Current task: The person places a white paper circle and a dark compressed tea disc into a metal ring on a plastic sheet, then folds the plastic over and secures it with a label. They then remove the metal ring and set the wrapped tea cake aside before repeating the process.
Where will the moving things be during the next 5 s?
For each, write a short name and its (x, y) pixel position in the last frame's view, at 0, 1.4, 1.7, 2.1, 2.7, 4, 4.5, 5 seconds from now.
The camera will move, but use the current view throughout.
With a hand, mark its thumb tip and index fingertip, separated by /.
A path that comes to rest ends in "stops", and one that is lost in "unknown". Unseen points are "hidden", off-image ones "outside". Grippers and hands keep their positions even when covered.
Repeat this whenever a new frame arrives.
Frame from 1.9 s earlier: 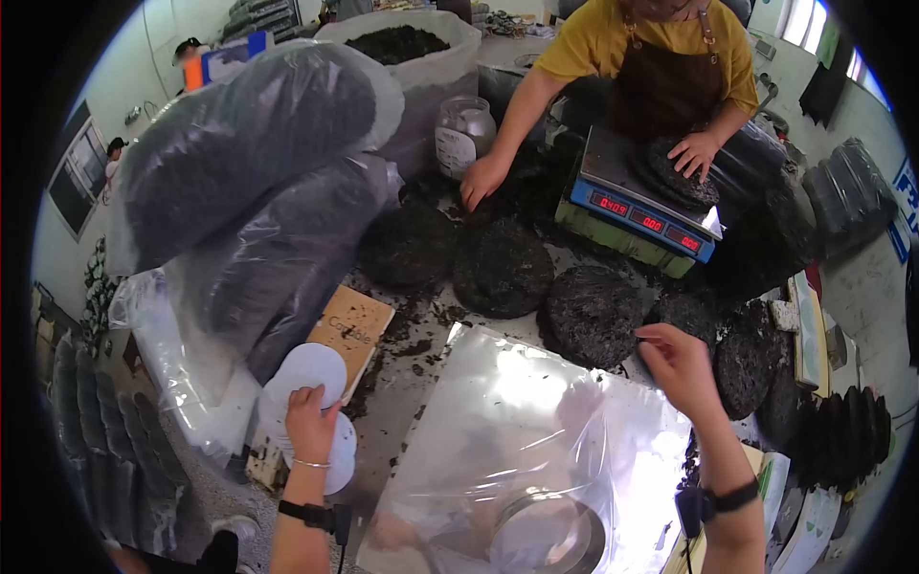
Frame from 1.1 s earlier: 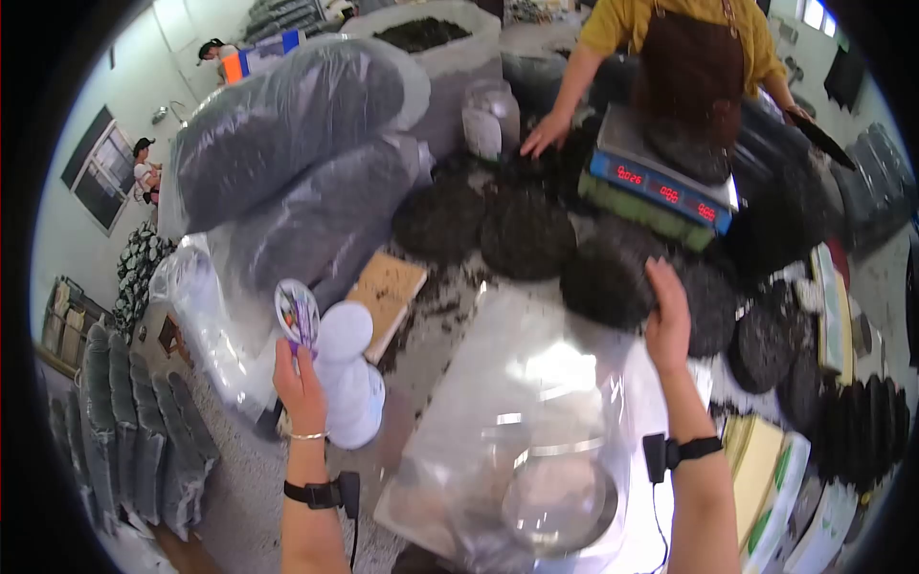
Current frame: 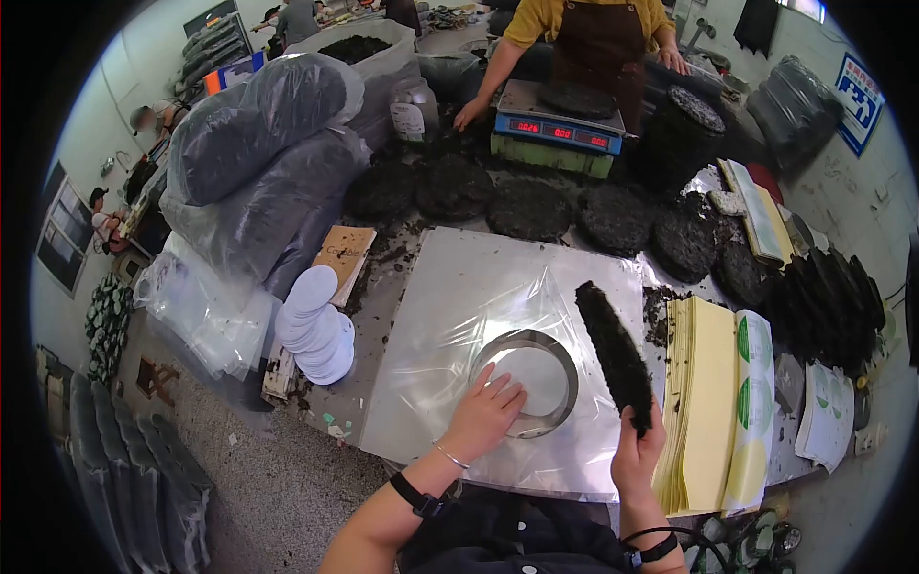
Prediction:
dark compressed tea disc: (615, 354) (523, 378) (528, 371) (539, 361) (530, 392) (530, 392) hidden hidden
dark compressed tea disc: (530, 210) (530, 210) (530, 210) (530, 210) (530, 210) (526, 323) (524, 384) (526, 385)
left hand: (516, 414)/(524, 395) (511, 374)/(504, 327) (514, 367)/(509, 318) (525, 366)/(529, 319) (611, 490)/(606, 485) (471, 301)/(469, 291) (413, 353)/(438, 340) (548, 409)/(567, 373)
right hand: (625, 410)/(630, 383) (544, 359)/(542, 325) (563, 256)/(560, 235) (601, 220)/(595, 212) (685, 264)/(680, 260) (561, 337)/(557, 322) (551, 435)/(517, 408) (530, 453)/(530, 420)

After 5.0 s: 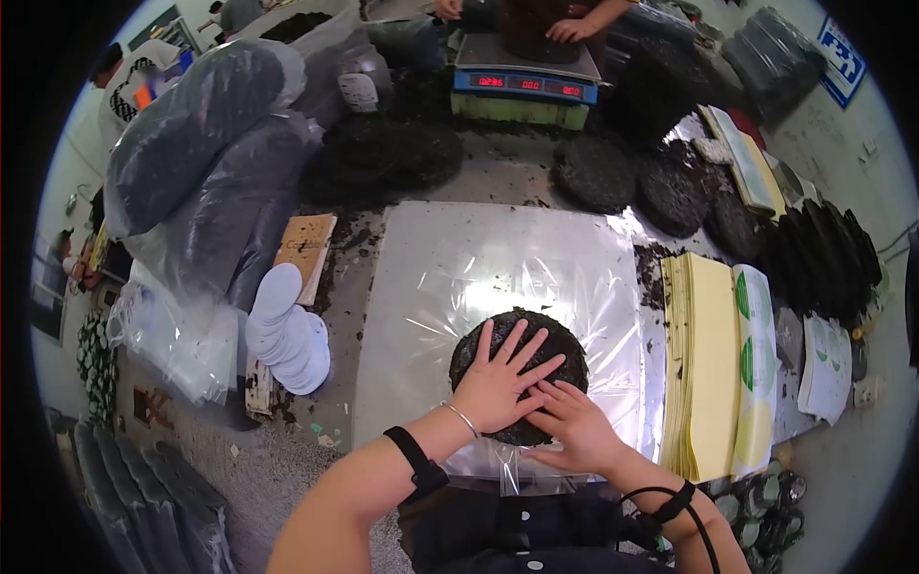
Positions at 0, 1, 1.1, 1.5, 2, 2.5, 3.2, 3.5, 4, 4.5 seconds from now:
clear plastic wrapping sheet: (517, 373) (517, 373) (517, 373) (517, 373) (495, 354) (521, 350) (521, 358) (521, 359) (521, 365) (526, 366)
dark compressed tea disc: (518, 373) (520, 371) (519, 371) (518, 373) (515, 376) (523, 356) (522, 355) (523, 364) (527, 371) (542, 370)
right hand: (531, 450)/(527, 414) (615, 461)/(613, 476) (728, 460)/(708, 473) (775, 408)/(768, 406) (534, 396)/(575, 335) (511, 360)/(510, 334) (518, 373)/(528, 336) (532, 386)/(536, 356) (564, 427)/(564, 402) (731, 382)/(739, 368)

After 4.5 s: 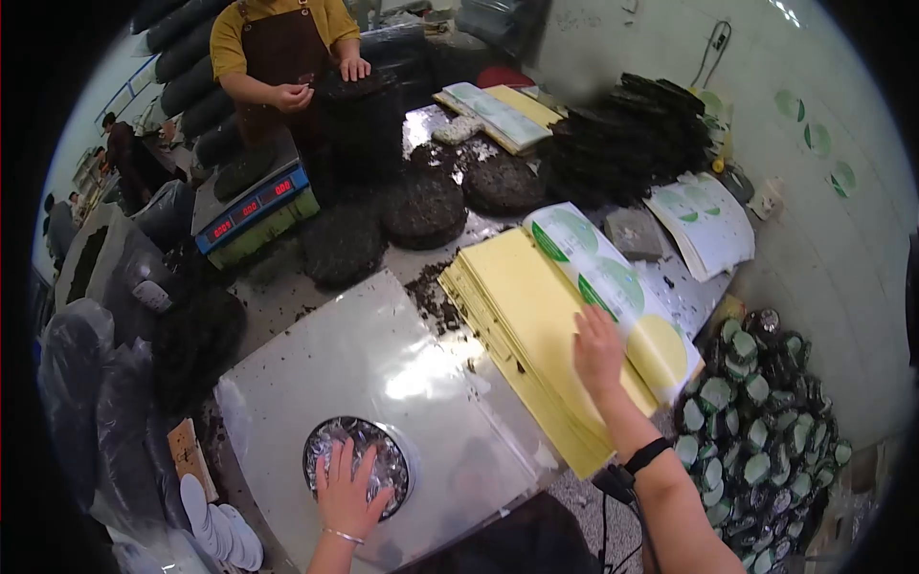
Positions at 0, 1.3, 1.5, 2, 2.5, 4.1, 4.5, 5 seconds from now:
right hand: (576, 339)/(574, 322) (678, 443)/(675, 439) (698, 280)/(686, 270) (657, 482)/(671, 500) (693, 478)/(646, 496) (630, 65)/(622, 74) (584, 323)/(581, 307) (571, 445)/(584, 435)

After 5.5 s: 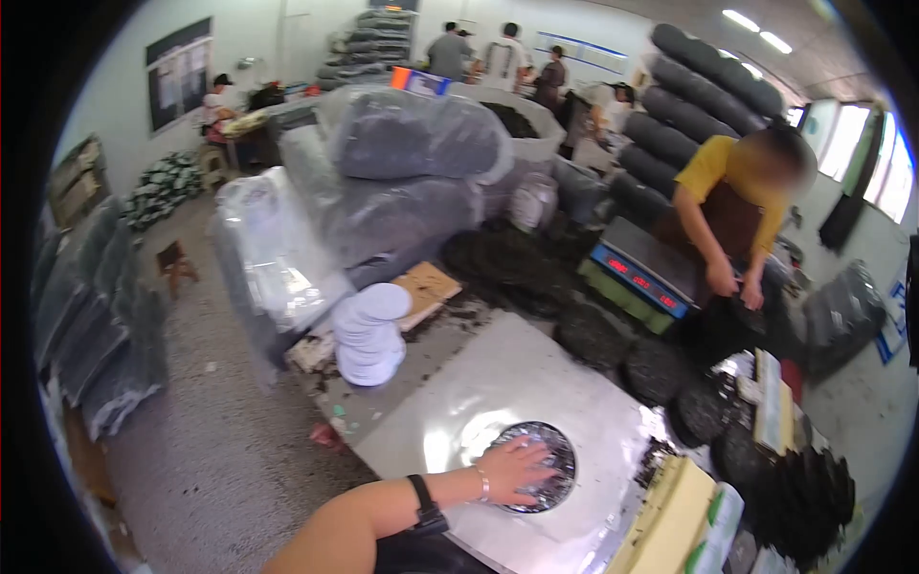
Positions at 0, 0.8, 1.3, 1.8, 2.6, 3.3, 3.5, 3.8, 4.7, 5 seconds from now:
clear plastic wrapping sheet: (534, 465) (533, 465) (533, 465) (533, 465) (544, 467) (542, 464) (538, 463) (539, 463) (522, 449) (533, 463)
round green and white label: (704, 565) (704, 565) (704, 565) (704, 565) (704, 565) (707, 563) (694, 555) (669, 541) (556, 461) (527, 472)
right hand: (681, 573)/(693, 557) outside/(587, 566) unknown

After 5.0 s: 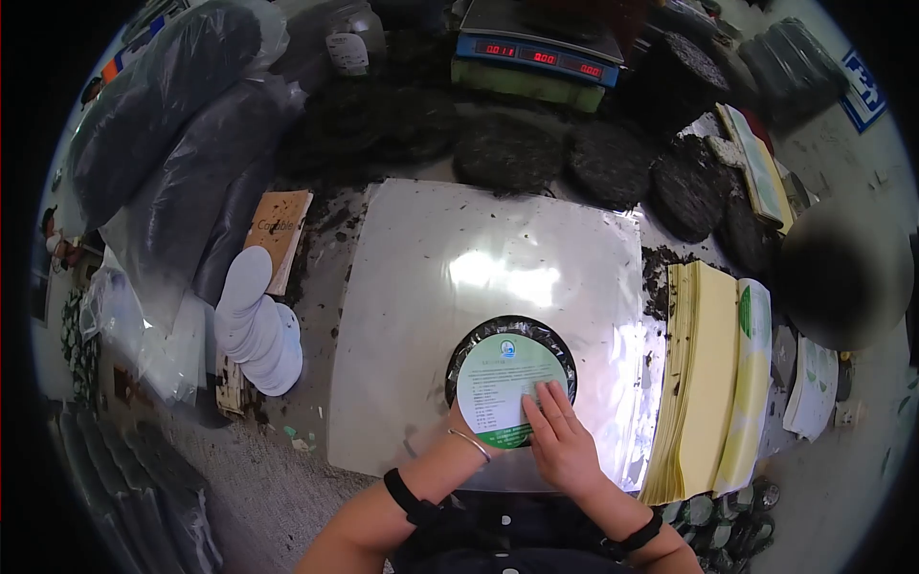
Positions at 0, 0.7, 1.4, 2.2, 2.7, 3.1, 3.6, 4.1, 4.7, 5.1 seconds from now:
metal ring mold: (511, 382) (511, 382) (511, 382) (595, 435) (563, 468) (587, 481) (734, 507) (737, 511) (729, 467) (666, 447)
clear plastic wrapping sheet: hidden hidden hidden hidden (520, 353) (520, 353) (520, 353) (514, 353) (503, 338) (483, 329)
left hand: (498, 374)/(525, 359) (533, 400)/(533, 364) (453, 339)/(458, 318) (502, 395)/(468, 349) (530, 437)/(526, 400) (594, 445)/(607, 404) (551, 455)/(563, 412) (580, 454)/(579, 438) (603, 456)/(617, 421) (527, 407)/(530, 394)
right hand: (535, 436)/(528, 401) (521, 406)/(523, 355) (451, 424)/(446, 376) (613, 412)/(591, 398) (584, 512)/(584, 462) (541, 537)/(543, 503) (705, 517)/(720, 490) (720, 515)/(736, 486) (703, 482)/(715, 449) (614, 495)/(612, 470)

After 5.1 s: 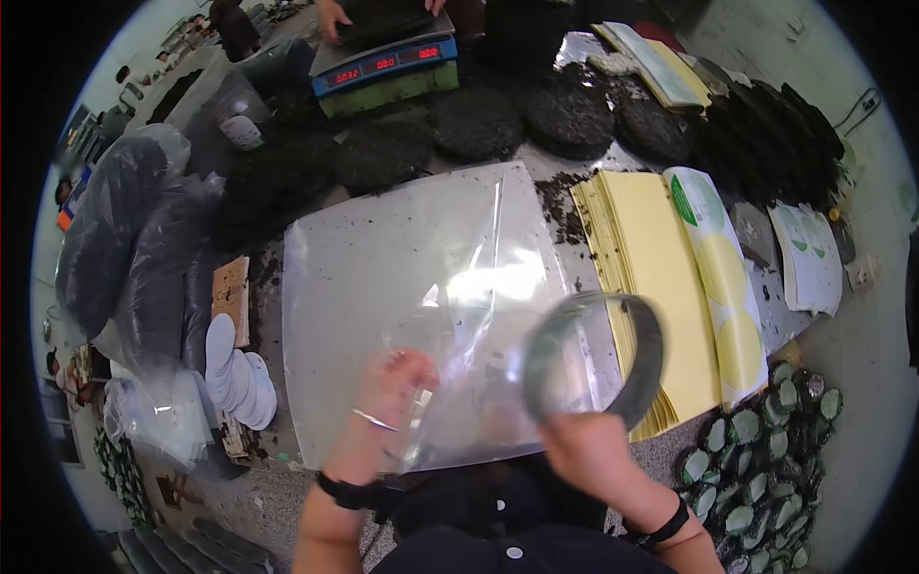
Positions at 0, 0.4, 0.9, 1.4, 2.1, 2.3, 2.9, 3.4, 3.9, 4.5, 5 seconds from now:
metal ring mold: (593, 364) (417, 313) (417, 313) (417, 313) (417, 313) (417, 313) (417, 313) (417, 313) (417, 313) hidden hidden
clear plastic wrapping sheet: (416, 316) (417, 330) (431, 328) stops
white paper circle: hidden hidden (199, 366) (216, 341) (345, 301) hidden hidden hidden hidden hidden hidden
dark compressed tea disc: hidden hidden (305, 147) (286, 133) (356, 106) (356, 286) (384, 295) (358, 267) (346, 268) hidden hidden
dark compressed tea disc: hidden hidden hidden hidden (341, 148) (341, 148) (341, 148) (326, 136) (347, 135) (403, 307) (411, 312)
left hand: (429, 363)/(435, 353) (514, 408)/(511, 397) (293, 390)/(267, 367) (233, 350)/(232, 360) (405, 344)/(390, 299) (379, 355)/(346, 317) (415, 343)/(398, 284) (390, 291)/(381, 264) (382, 290)/(372, 261) (351, 324)/(343, 274) (441, 333)/(442, 288)
right hand: (550, 433)/(536, 405) (427, 507)/(402, 490) (514, 343)/(511, 298) (357, 151)/(348, 132) (471, 181)/(464, 152) (442, 344)/(397, 316) (420, 326)/(403, 274) (345, 141)/(325, 130) (355, 167)/(335, 146) (451, 357)/(406, 342) (432, 337)/(434, 320)

